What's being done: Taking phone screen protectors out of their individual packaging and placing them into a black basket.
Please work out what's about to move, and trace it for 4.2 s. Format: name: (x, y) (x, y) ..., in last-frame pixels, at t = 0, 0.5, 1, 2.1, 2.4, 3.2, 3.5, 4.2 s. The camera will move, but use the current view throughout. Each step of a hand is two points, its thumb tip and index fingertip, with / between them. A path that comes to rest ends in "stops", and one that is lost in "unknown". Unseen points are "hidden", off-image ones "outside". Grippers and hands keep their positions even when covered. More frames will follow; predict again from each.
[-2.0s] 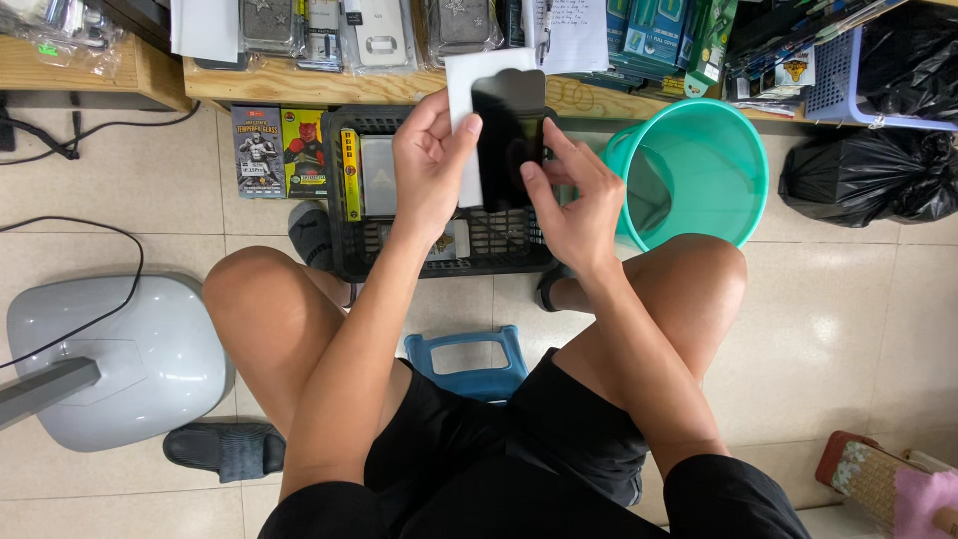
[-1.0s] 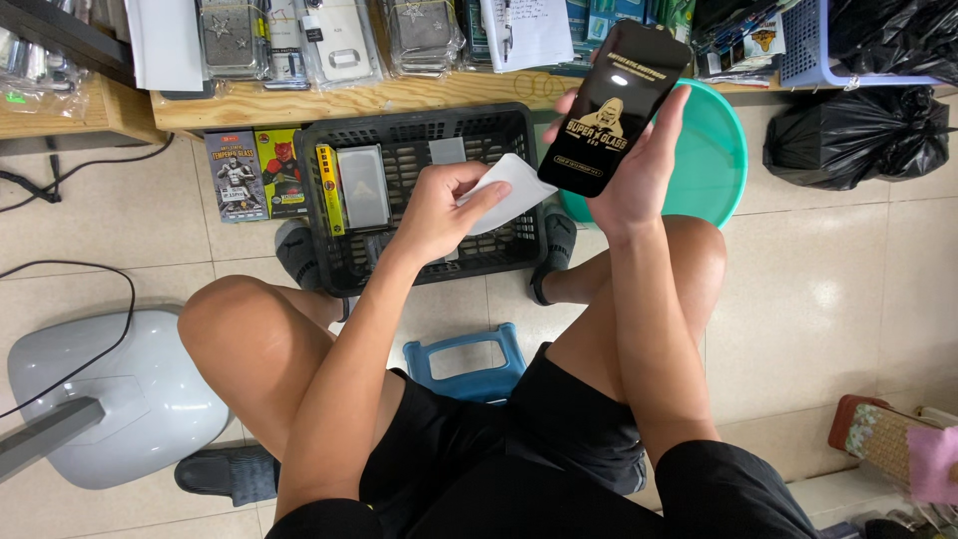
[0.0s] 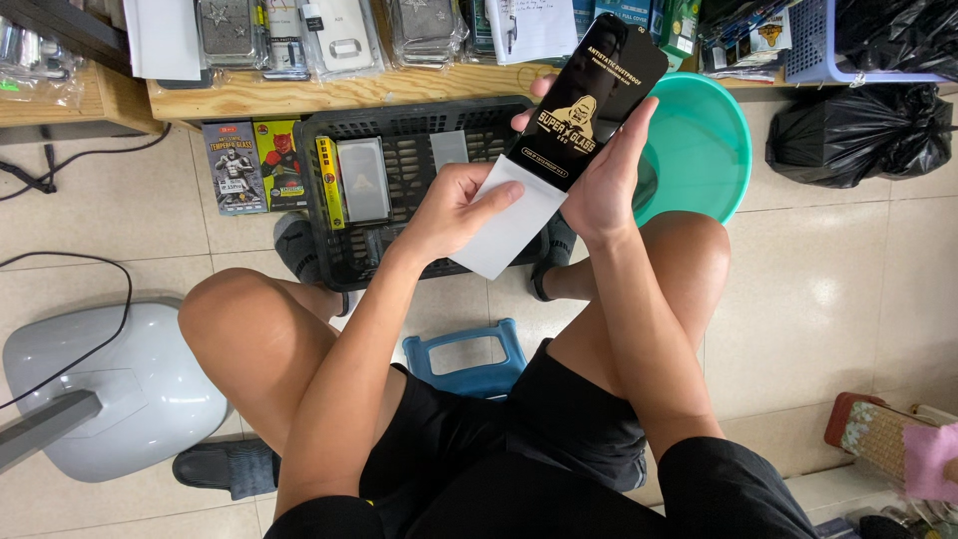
black Super X Glass screen protector: (585, 108) (547, 115) (515, 134) hidden hidden hidden hidden hidden
white translucent sleeve: (506, 219) (500, 210) (488, 202) (425, 146) (463, 181) (454, 163) stops
left hand: (520, 191)/(503, 215) (513, 181)/(501, 201) (497, 167)/(487, 191) (384, 114)/(388, 101) (428, 138)/(432, 122) (560, 229)/(567, 225) (562, 234)/(569, 228) (548, 227)/(554, 221)
right hand: (652, 104)/(566, 74) (634, 99)/(603, 35) (578, 114)/(535, 115) (461, 171)/(459, 175) (469, 170)/(475, 189) (451, 180)/(470, 172) (451, 182)/(474, 168) (364, 188)/(389, 187)

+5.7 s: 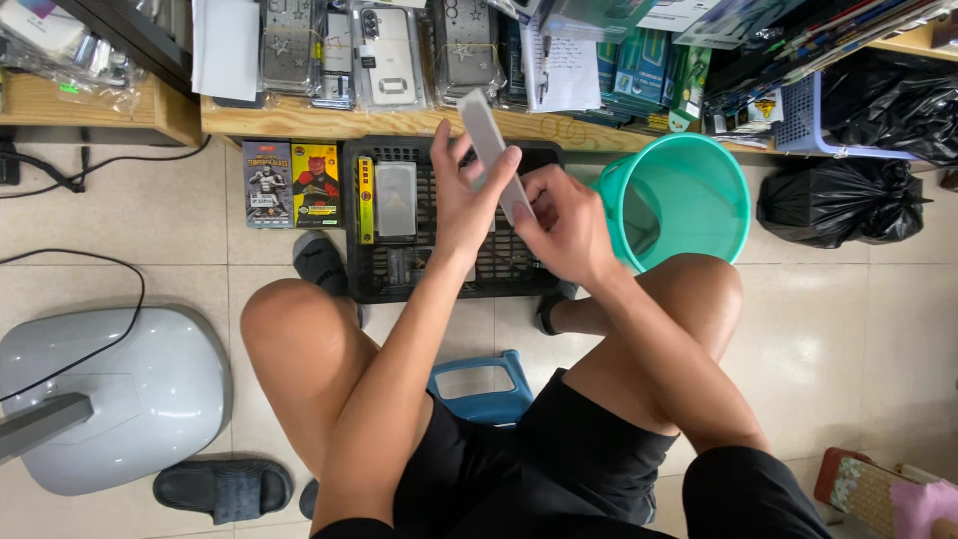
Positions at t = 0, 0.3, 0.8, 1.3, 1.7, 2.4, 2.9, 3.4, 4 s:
black Super X Glass screen protector: hidden hidden (531, 141) (572, 171) (611, 167) (555, 186) stops
white translucent sleeve: (495, 157) (480, 188) (519, 172) (545, 188) (557, 208) (515, 136) (517, 132) stops
left hand: (522, 154)/(448, 124) (491, 162)/(446, 138) (544, 203)/(500, 129) (540, 220)/(541, 149) (574, 249)/(566, 169) (512, 160)/(531, 142) (522, 163)/(526, 143) (522, 163)/(527, 144) (522, 166)/(528, 151)
right hand: (517, 211)/(528, 202) (489, 269)/(498, 227) (545, 207)/(548, 202) (596, 168)/(591, 171) (606, 205)/(613, 138) (596, 162)/(534, 170) (584, 165)/(517, 172) (587, 168)/(516, 177) (591, 169)/(517, 173)

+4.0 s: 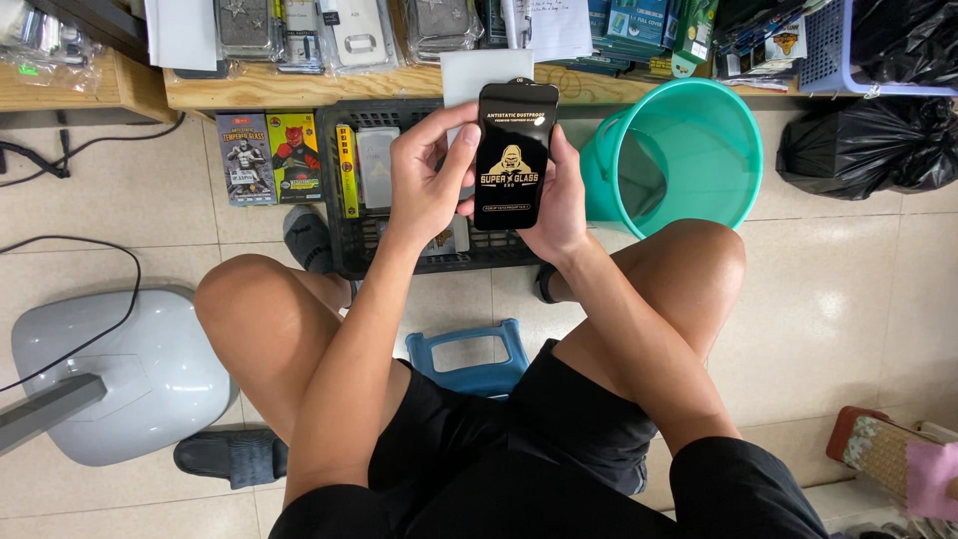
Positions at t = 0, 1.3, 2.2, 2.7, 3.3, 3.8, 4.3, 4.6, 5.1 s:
black Super X Glass screen protector: (513, 156) (483, 114) (486, 120) (485, 119) (600, 95) (632, 86) (598, 98) (587, 110) (548, 139)
white translucent sleeve: (470, 87) (445, 124) (445, 124) (451, 135) (490, 140) (520, 178) (534, 205) (523, 206) (507, 216)
left hand: (476, 132)/(486, 114) (453, 126)/(461, 96) (459, 122)/(470, 143) (469, 125)/(474, 102) (484, 128)/(491, 143) (518, 170)/(504, 192) (536, 192)/(532, 209) (533, 186)/(523, 214) (523, 179)/(513, 209)
right hand: (556, 131)/(477, 139) (519, 154)/(527, 112) (513, 160)/(527, 122) (495, 164)/(525, 111) (629, 116)/(599, 72) (683, 93)/(603, 65) (664, 103)/(551, 88) (693, 115)/(669, 27) (609, 100)/(561, 89)

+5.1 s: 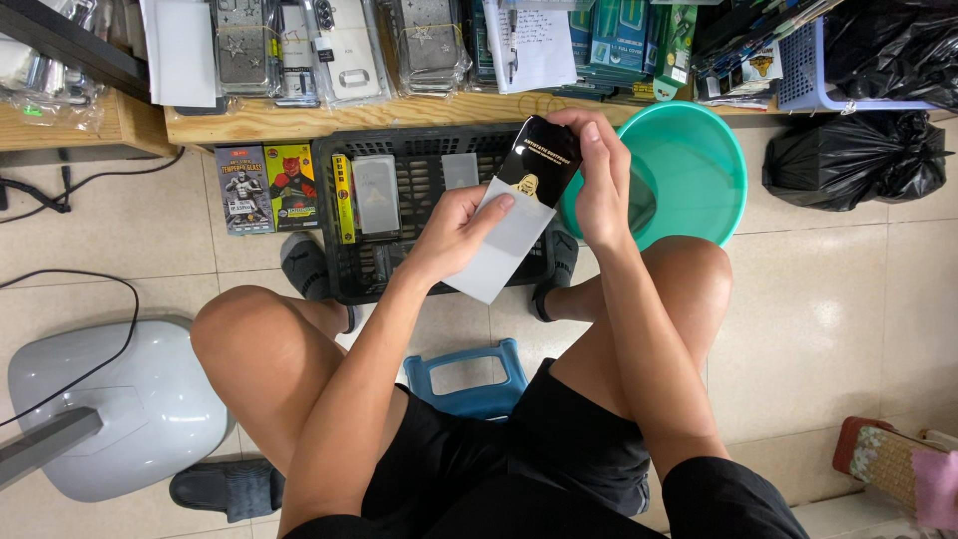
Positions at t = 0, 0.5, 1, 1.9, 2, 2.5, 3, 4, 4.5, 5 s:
black Super X Glass screen protector: (536, 168) (497, 173) hidden hidden hidden hidden hidden hidden hidden hidden
white translucent sleeve: (500, 241) (478, 229) (472, 216) (498, 203) (495, 203) (486, 201) (444, 169) (457, 189) stops
left hand: (513, 205)/(505, 234) (487, 186)/(479, 219) (477, 175)/(492, 167) (480, 198)/(472, 193) (477, 201)/(470, 195) (470, 178)/(461, 159) (407, 139)/(411, 128) (563, 296)/(566, 296) (562, 275)/(567, 271) (557, 280)/(564, 277)
right hand: (592, 131)/(546, 121) (527, 160)/(492, 163) (491, 194)/(491, 167) (512, 197)/(508, 189) (510, 201)/(508, 193) (510, 171)/(529, 144) (470, 185)/(470, 181) (464, 195)/(473, 196) (472, 189)/(477, 189) (362, 213)/(393, 206)

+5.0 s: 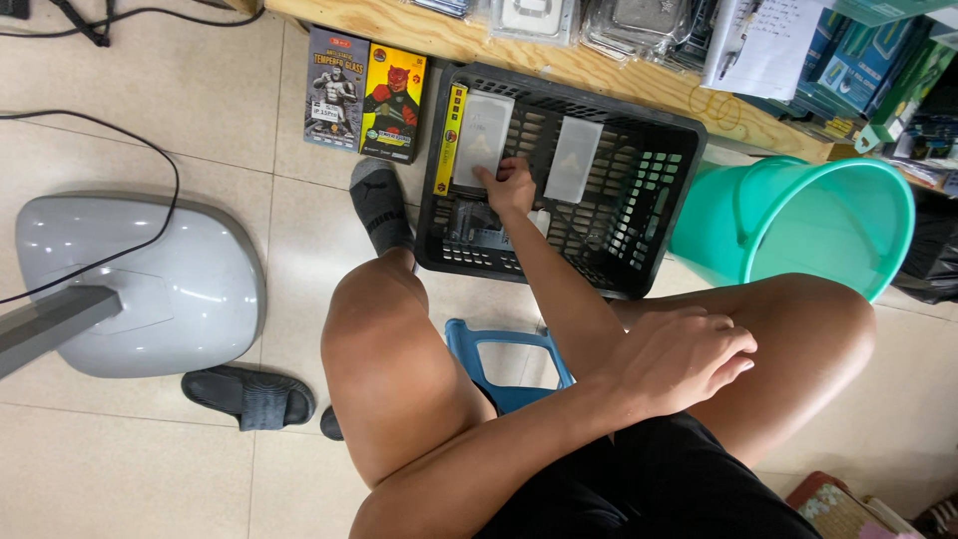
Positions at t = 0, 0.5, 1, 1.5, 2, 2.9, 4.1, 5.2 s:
black Super X Glass screen protector: hidden hidden hidden hidden hidden hidden outside (789, 260)
white translucent sleeve: (482, 139) (484, 147) (513, 166) (535, 160) (703, 209) (750, 220) (791, 304) (812, 160)
left hand: (743, 368)/(742, 359) (738, 362)/(739, 353) (738, 344)/(742, 333) (750, 297)/(764, 269) (794, 224)/(658, 150) (779, 258)/(743, 166) (762, 344)/(820, 261) (739, 229)/(755, 190)
right hand: (470, 162)/(502, 161) (489, 165)/(494, 164) (526, 176)/(525, 178) (557, 180)/(552, 178) (702, 280)/(714, 267) (723, 305)/(732, 304) (897, 364)/outside (863, 250)/(775, 237)

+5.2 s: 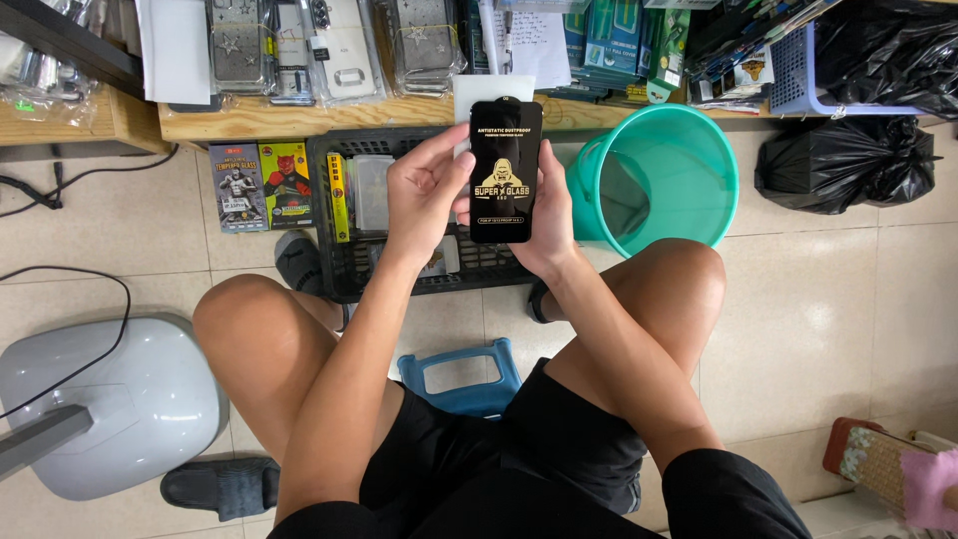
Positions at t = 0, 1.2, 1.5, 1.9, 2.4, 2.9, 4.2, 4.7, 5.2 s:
black Super X Glass screen protector: (503, 171) (464, 187) (470, 172) (477, 168) (478, 167) (478, 168) (483, 133) (463, 144) (469, 145)
white translucent sleeve: (482, 99) (449, 108) (445, 96) (466, 89) (474, 88) (473, 87) (456, 156) (421, 137) (425, 133)
left hand: (472, 165)/(469, 133) (434, 137)/(424, 126) (417, 126)/(437, 117) (437, 141)/(441, 124) (436, 140)/(442, 122) (437, 138)/(444, 120) (441, 145)/(461, 136) (433, 148)/(446, 141) (441, 150)/(451, 136)
right hand: (544, 145)/(484, 158) (491, 169)/(437, 214) (507, 157)/(450, 205) (515, 157)/(456, 199) (519, 157)/(463, 190) (515, 161)/(458, 194) (490, 168)/(508, 145) (507, 170)/(501, 148) (509, 172)/(507, 151)

